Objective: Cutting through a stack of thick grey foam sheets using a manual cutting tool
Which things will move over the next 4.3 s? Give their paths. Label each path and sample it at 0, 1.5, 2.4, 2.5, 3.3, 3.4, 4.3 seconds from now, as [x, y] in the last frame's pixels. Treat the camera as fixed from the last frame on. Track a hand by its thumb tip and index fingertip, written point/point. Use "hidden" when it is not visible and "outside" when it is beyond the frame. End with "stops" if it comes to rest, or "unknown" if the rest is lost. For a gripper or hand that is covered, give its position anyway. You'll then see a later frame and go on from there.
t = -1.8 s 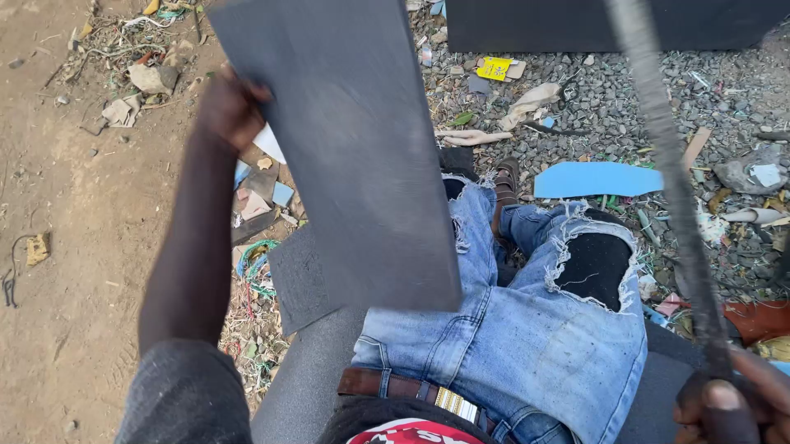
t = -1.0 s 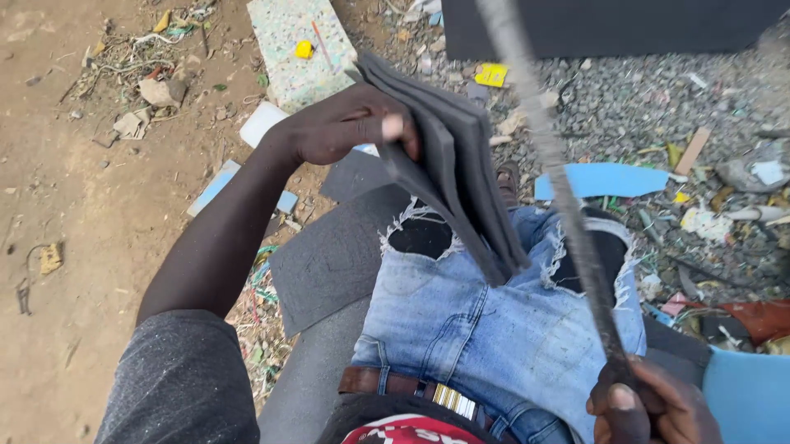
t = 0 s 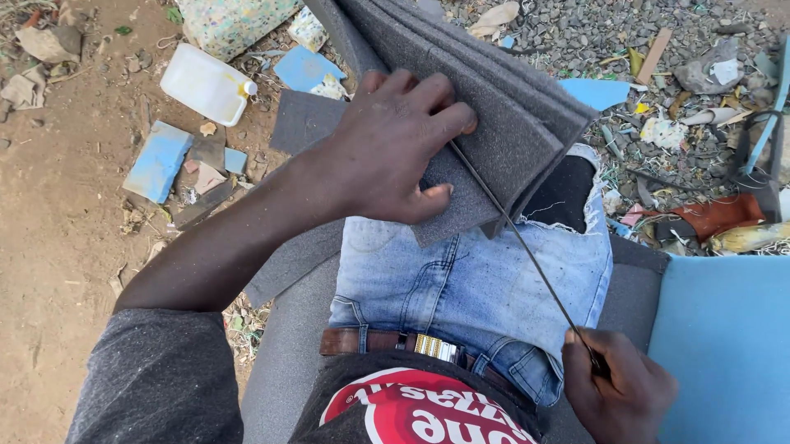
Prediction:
stack of grey foam sheets: [488, 117] [498, 131] [488, 126] [491, 130] [492, 141] [493, 142] [501, 78]
long metal cutting blade: [518, 237] [509, 233] [469, 170] [454, 141] [489, 212] [492, 217] [529, 232]
left hand: [445, 195]/[461, 128] [455, 213]/[476, 146] [461, 189]/[465, 124] [465, 187]/[466, 120] [458, 197]/[472, 125] [458, 196]/[474, 123] [455, 118]/[468, 107]
right hand: [573, 334]/[576, 342] [560, 333]/[561, 344] [523, 275]/[530, 296] [515, 248]/[523, 271] [535, 321]/[542, 340] [539, 329]/[544, 348] [581, 358]/[586, 366]

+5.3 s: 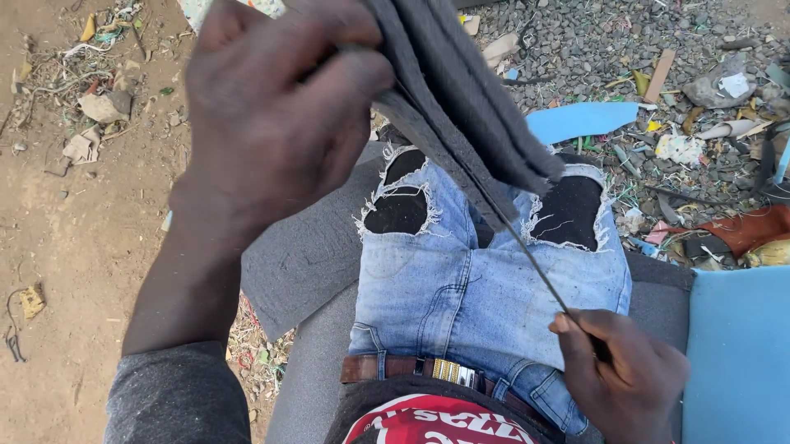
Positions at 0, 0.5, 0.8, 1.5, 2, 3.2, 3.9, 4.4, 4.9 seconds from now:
stack of grey foam sheets: [444, 92] [535, 118] [506, 119] [537, 132] [540, 130] [527, 120] stops
long metal cutting blade: [494, 210] [525, 178] [512, 210] [538, 222] [508, 156] [506, 176] [535, 217] [496, 152] [540, 241]
left hand: [337, 54]/[373, 87] [410, 86]/[442, 74] [412, 101]/[444, 88] [498, 168]/[513, 133] [497, 164]/[526, 139] [463, 170]/[521, 109] [479, 166]/[516, 105] [474, 166]/[512, 106] [473, 167]/[514, 98]
right hand: [562, 319]/[571, 321] [602, 348]/[604, 359] [563, 352]/[562, 361] [587, 362]/[589, 374] [550, 297]/[562, 318] [554, 307]/[562, 333] [573, 346]/[598, 348] [549, 278]/[565, 285] [584, 366]/[599, 370]

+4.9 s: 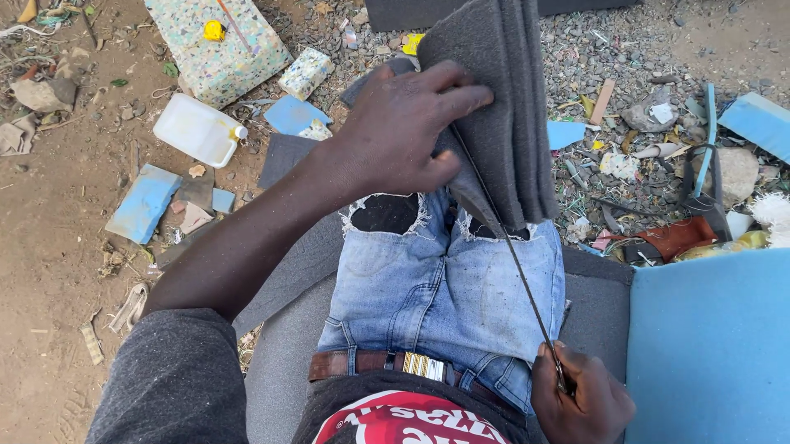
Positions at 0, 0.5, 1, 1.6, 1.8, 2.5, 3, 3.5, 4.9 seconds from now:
stack of grey foam sheets: [500, 111] [511, 130] [518, 127] [514, 107] [511, 109] [509, 108] [511, 115] [499, 107] [491, 102]
long metal cutting blade: [506, 234] [474, 156] [491, 160] [505, 192] [492, 161] [502, 186] [484, 147] [490, 179] [488, 159]
left hand: [450, 157]/[488, 96] [470, 184]/[492, 127] [466, 169]/[509, 104] [457, 146]/[507, 82] [463, 153]/[510, 93] [458, 155]/[510, 85] [460, 166]/[517, 96] [447, 163]/[498, 86] [448, 149]/[469, 88]
right hand: [545, 349]/[558, 352] [509, 264]/[518, 271] [522, 282]/[531, 289] [531, 320]/[537, 326] [524, 274]/[530, 281] [537, 301]/[542, 304] [525, 250]/[529, 260] [532, 283]/[539, 290] [526, 274]/[527, 272]

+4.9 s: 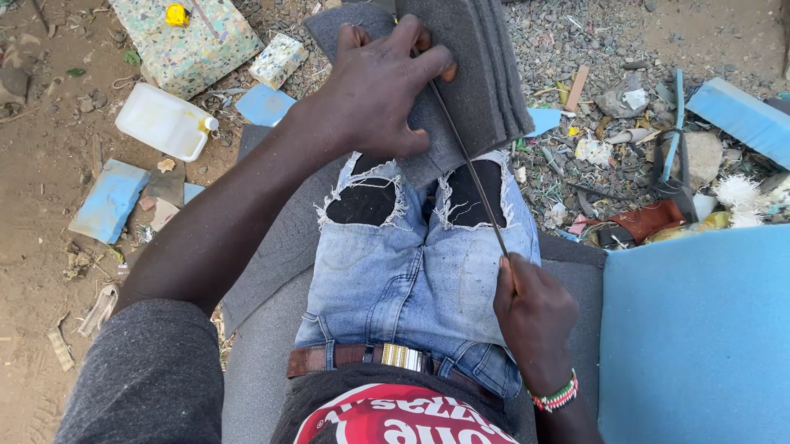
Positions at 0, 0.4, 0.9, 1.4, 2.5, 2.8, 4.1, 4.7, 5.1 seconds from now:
stack of grey foam sheets: [463, 89] [464, 73] [467, 71] [463, 69] [461, 40] [460, 52] [449, 53] [438, 46] [430, 47]
long metal cutting blade: [463, 148] [475, 161] [441, 94] [464, 144] [466, 143] [443, 91] [440, 112] [431, 109] [448, 146]
left hand: [421, 138]/[440, 74] [445, 129]/[454, 47] [445, 131]/[460, 51] [434, 126]/[463, 27] [440, 130]/[459, 83] [436, 135]/[459, 89] [415, 141]/[460, 79] [411, 139]/[449, 71] [419, 102]/[399, 28]
right hand: [502, 263]/[504, 261] [512, 280]/[520, 260] [489, 190]/[482, 172] [516, 264]/[512, 246] [499, 250]/[500, 252] [480, 192]/[483, 198] [477, 221]/[480, 233] [468, 216]/[476, 229] [488, 265]/[489, 274]

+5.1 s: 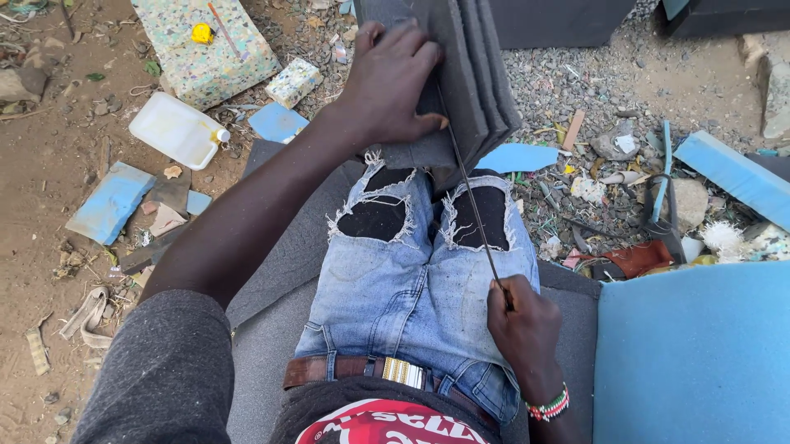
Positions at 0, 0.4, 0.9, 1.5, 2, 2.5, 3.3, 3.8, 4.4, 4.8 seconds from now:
stack of grey foam sheets: [457, 80] [458, 85] [468, 89] [462, 88] [462, 66] [476, 90] [526, 70] [518, 62] [497, 62] [472, 58]
long metal cutting blade: [464, 170] [462, 158] [453, 114] [470, 176] [479, 182] [506, 172] [498, 106] [488, 118] [492, 177] [475, 169]
left hand: [443, 127]/[430, 61] [448, 137]/[447, 57] [460, 141]/[466, 59] [443, 136]/[460, 53] [451, 191]/[458, 140] [428, 64]/[455, 52] [490, 141]/[508, 98] [478, 128]/[500, 81] [477, 117]/[488, 72] [459, 106]/[467, 36]
right hand: [496, 284]/[497, 293] [494, 259]/[497, 275] [479, 206]/[488, 219] [503, 282]/[505, 299] [499, 285]/[500, 296] [535, 280]/[534, 290] [510, 216]/[511, 232] [499, 230]/[500, 250] [502, 290]/[501, 306] [499, 285]/[500, 303]

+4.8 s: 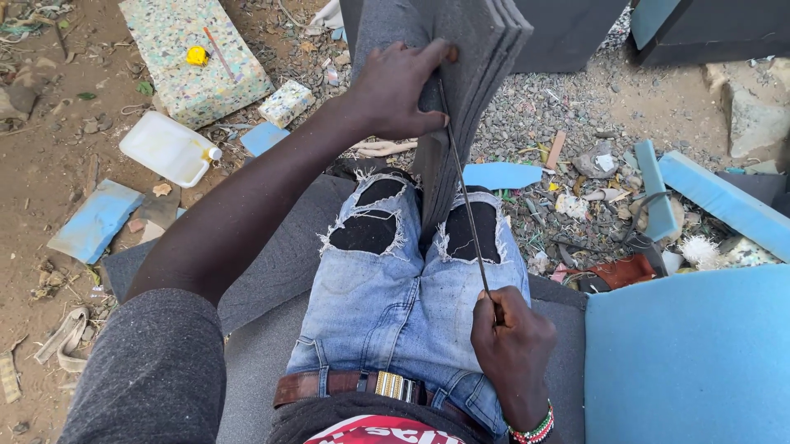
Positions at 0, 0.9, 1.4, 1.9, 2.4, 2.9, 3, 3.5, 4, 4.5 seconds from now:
stack of grey foam sheets: [457, 80] [484, 74] [469, 90] [459, 95] [463, 83] [453, 130] [452, 141] [454, 147] [436, 144] [443, 135]
long metal cutting blade: [462, 183] [462, 107] [459, 155] [453, 202] [462, 200] [481, 187] [482, 197] [482, 193] [455, 159] [436, 104]
left hand: [445, 124]/[451, 61] [467, 158]/[484, 82] [450, 155]/[475, 71] [426, 152]/[472, 70] [441, 172]/[452, 127] [441, 66]/[423, 62] [437, 79]/[408, 59] [449, 104]/[446, 74] [419, 98]/[421, 58] [429, 125]/[439, 77]
right hand: [487, 294]/[489, 312] [482, 203]/[485, 221] [478, 260]/[483, 280] [457, 316]/[464, 329] [465, 317]/[467, 331] [495, 304]/[494, 302] [501, 308]/[497, 297] [498, 312]/[515, 272] [508, 295]/[496, 267] [480, 221]/[469, 191]

